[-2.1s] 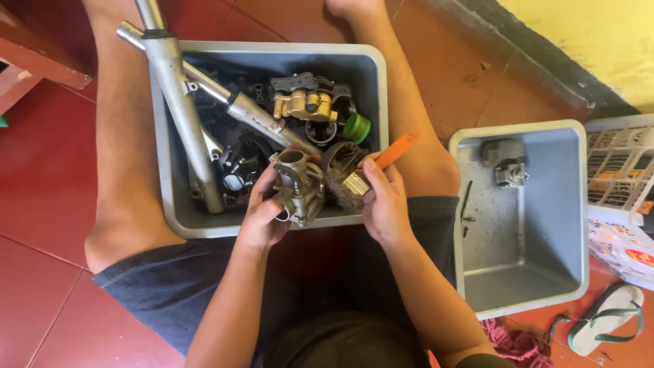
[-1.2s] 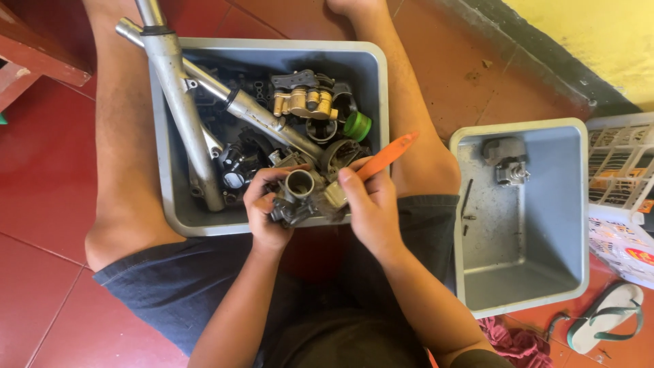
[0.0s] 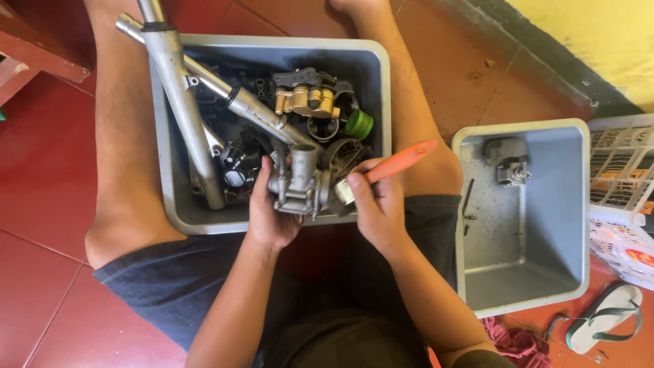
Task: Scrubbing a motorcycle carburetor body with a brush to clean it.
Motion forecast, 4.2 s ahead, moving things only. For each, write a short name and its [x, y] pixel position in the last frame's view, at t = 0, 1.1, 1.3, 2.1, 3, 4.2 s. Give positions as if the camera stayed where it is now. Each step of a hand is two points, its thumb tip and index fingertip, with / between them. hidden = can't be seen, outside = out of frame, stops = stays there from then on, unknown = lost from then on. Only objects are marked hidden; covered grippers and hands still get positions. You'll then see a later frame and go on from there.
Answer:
orange-handled paintbrush: [377, 173] [363, 189] [372, 184] [380, 170] [366, 181] [345, 186]
left hand: [261, 159]/[299, 161] [269, 161]/[283, 161] [275, 161]/[289, 164] [272, 160]/[285, 165] [281, 161]/[289, 162] [273, 160]/[285, 163]
right hand: [352, 177]/[350, 176] [337, 196]/[337, 189] [342, 188]/[343, 184] [355, 176]/[357, 177] [339, 182]/[340, 182] [320, 197]/[323, 193]

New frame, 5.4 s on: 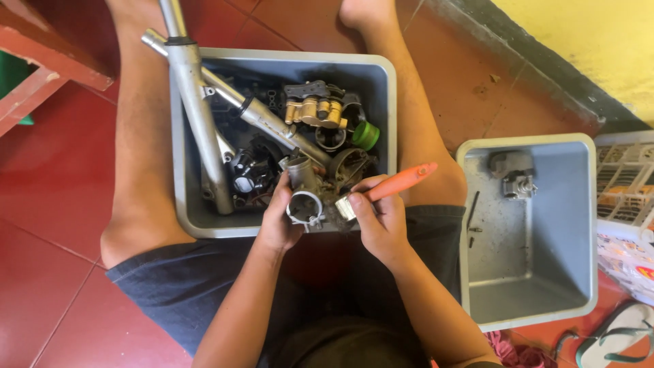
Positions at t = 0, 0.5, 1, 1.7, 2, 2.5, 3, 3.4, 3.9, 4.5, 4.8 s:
grey metal carburetor body: [305, 193] [307, 199] [306, 206] [303, 203] [300, 201] [316, 206] [311, 207] [307, 205] [312, 210] stops
orange-handled paintbrush: [378, 192] [369, 195] [389, 187] [388, 173] [381, 176] [389, 184] [366, 210] [361, 212] [375, 207] [372, 212] [369, 218]
left hand: [282, 189]/[311, 166] [277, 185]/[313, 158] [269, 187]/[318, 165] [275, 179]/[314, 163] [262, 168]/[307, 168] [281, 188]/[315, 173] [272, 206]/[305, 177] stops
right hand: [354, 198]/[352, 192] [344, 208]/[345, 202] [370, 188]/[368, 188] [368, 177]/[368, 172] [365, 181]/[363, 177] [365, 186]/[365, 183] [340, 210]/[341, 209] [334, 218]/[337, 218] [349, 205]/[349, 208] [342, 208]/[345, 213] [345, 217]/[345, 220]

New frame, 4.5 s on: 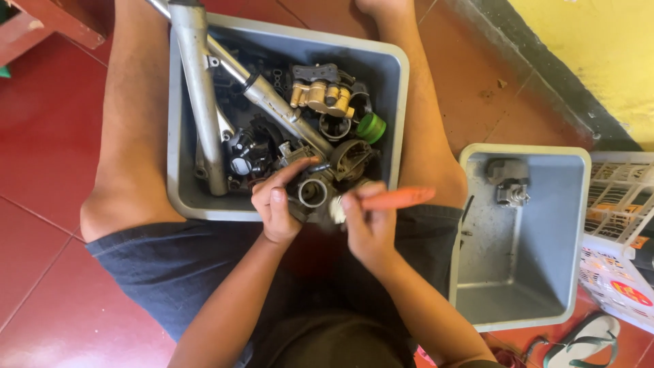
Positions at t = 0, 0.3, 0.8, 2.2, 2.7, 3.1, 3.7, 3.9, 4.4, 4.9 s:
grey metal carburetor body: [313, 194] [314, 195] [317, 195] [329, 194] [311, 189] [315, 189] [297, 172] [297, 175] [294, 178] [299, 182]
orange-handled paintbrush: [375, 202] [371, 209] [395, 188] [399, 198] [401, 193] [394, 180] [395, 174] [362, 202] [370, 194] [378, 198]
left hand: [274, 190]/[311, 162] [277, 189]/[313, 160] [287, 184]/[316, 163] [305, 184]/[331, 167] [289, 168]/[314, 153] [298, 166]/[315, 150] [249, 159]/[291, 142] [261, 158]/[305, 143] [268, 173]/[309, 151] [276, 162]/[305, 160]
right hand: [344, 197]/[347, 202] [346, 206]/[346, 209] [368, 186]/[365, 187] [368, 201]/[369, 204] [375, 189]/[373, 183] [374, 177]/[371, 178] [379, 171]/[374, 170] [334, 206]/[335, 198] [350, 193]/[348, 190] [352, 195]/[355, 192]

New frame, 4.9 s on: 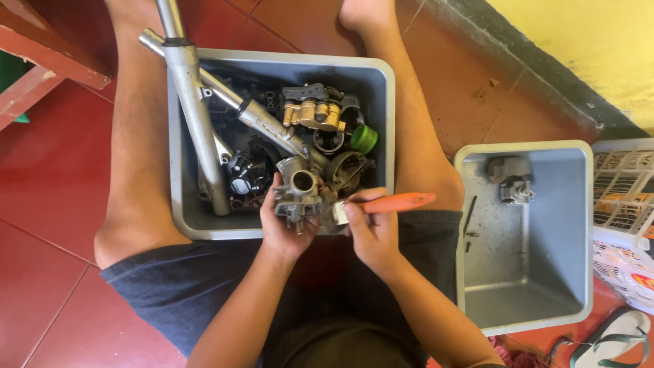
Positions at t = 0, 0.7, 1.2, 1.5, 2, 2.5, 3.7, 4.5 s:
grey metal carburetor body: [298, 194] [305, 181] [307, 193] [307, 200] [304, 188] [297, 187] [300, 197] [310, 202]
orange-handled paintbrush: [374, 206] [374, 193] [377, 195] [370, 194] [406, 201] [392, 200] [335, 260] [384, 198]
left hand: [276, 177]/[303, 174] [284, 172]/[308, 164] [270, 171]/[315, 172] [279, 175]/[309, 182] [268, 171]/[304, 166] [262, 176]/[290, 161] [266, 186]/[290, 166] [296, 202]/[310, 172]
right hand: [348, 205]/[351, 202] [350, 189]/[352, 193] [352, 195]/[354, 193] [349, 195]/[349, 197] [378, 197]/[377, 199] [368, 201]/[367, 197] [314, 244]/[320, 230] [361, 202]/[358, 202]

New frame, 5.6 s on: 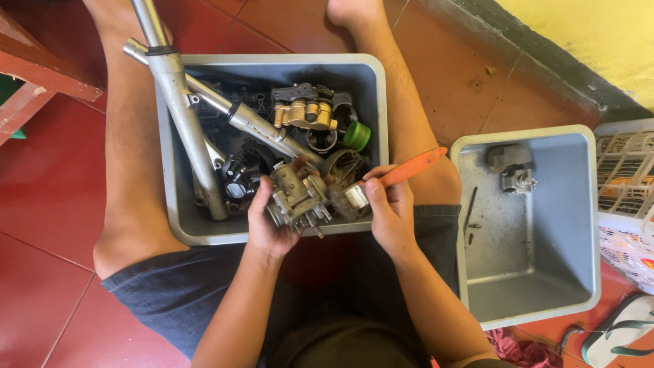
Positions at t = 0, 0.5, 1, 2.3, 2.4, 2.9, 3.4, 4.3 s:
grey metal carburetor body: [298, 195] [293, 214] [295, 219] [296, 207] [300, 206] [306, 208] stops
orange-handled paintbrush: [386, 181] [361, 196] [359, 196] [385, 183] [391, 181] [346, 198] [375, 172] [387, 172]
left hand: [260, 175]/[301, 157] [264, 180]/[308, 169] [269, 194]/[312, 175] [268, 185]/[302, 160] [271, 185]/[303, 163] [300, 191]/[310, 170] [293, 186]/[310, 169] [283, 186]/[315, 170]
right hand: [368, 183]/[362, 181] [342, 204]/[343, 199] [341, 203]/[337, 204] [372, 184]/[365, 185] [375, 181]/[370, 180] [325, 210]/[328, 210] [346, 175]/[347, 174] [362, 168]/[362, 169]

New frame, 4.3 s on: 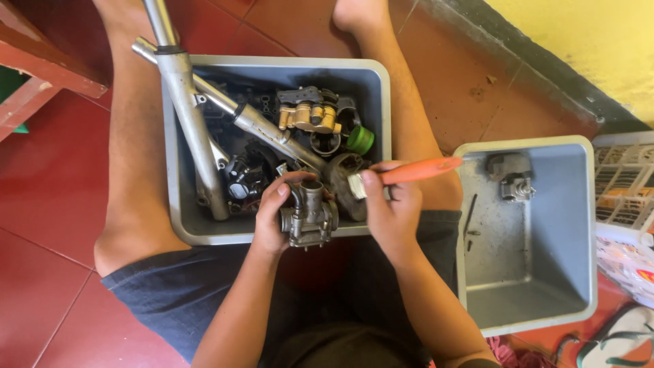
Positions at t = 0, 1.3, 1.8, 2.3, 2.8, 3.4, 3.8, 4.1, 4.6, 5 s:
grey metal carburetor body: [309, 215] [316, 207] [310, 197] [307, 191] [308, 190] [313, 200] [304, 190] [304, 199] stops
orange-handled paintbrush: [391, 177] [367, 181] [372, 178] [409, 180] [364, 212] [406, 196] [388, 202] [380, 205] [374, 188] [380, 189]
left hand: [289, 189]/[320, 174] [303, 181]/[315, 179] [313, 197]/[295, 169] [286, 183]/[289, 168] [288, 181]/[285, 164] [288, 173]/[310, 166] [279, 170]/[316, 179] [282, 179]/[296, 173] [286, 178]/[298, 178] [282, 174]/[296, 174]
right hand: [366, 173]/[366, 173] [360, 172]/[352, 174] [348, 183]/[347, 182] [382, 174]/[381, 178] [334, 217]/[342, 208] [377, 200]/[378, 192] [357, 209]/[359, 201] [349, 208]/[351, 200] [357, 190]/[355, 193] [358, 191]/[356, 189]

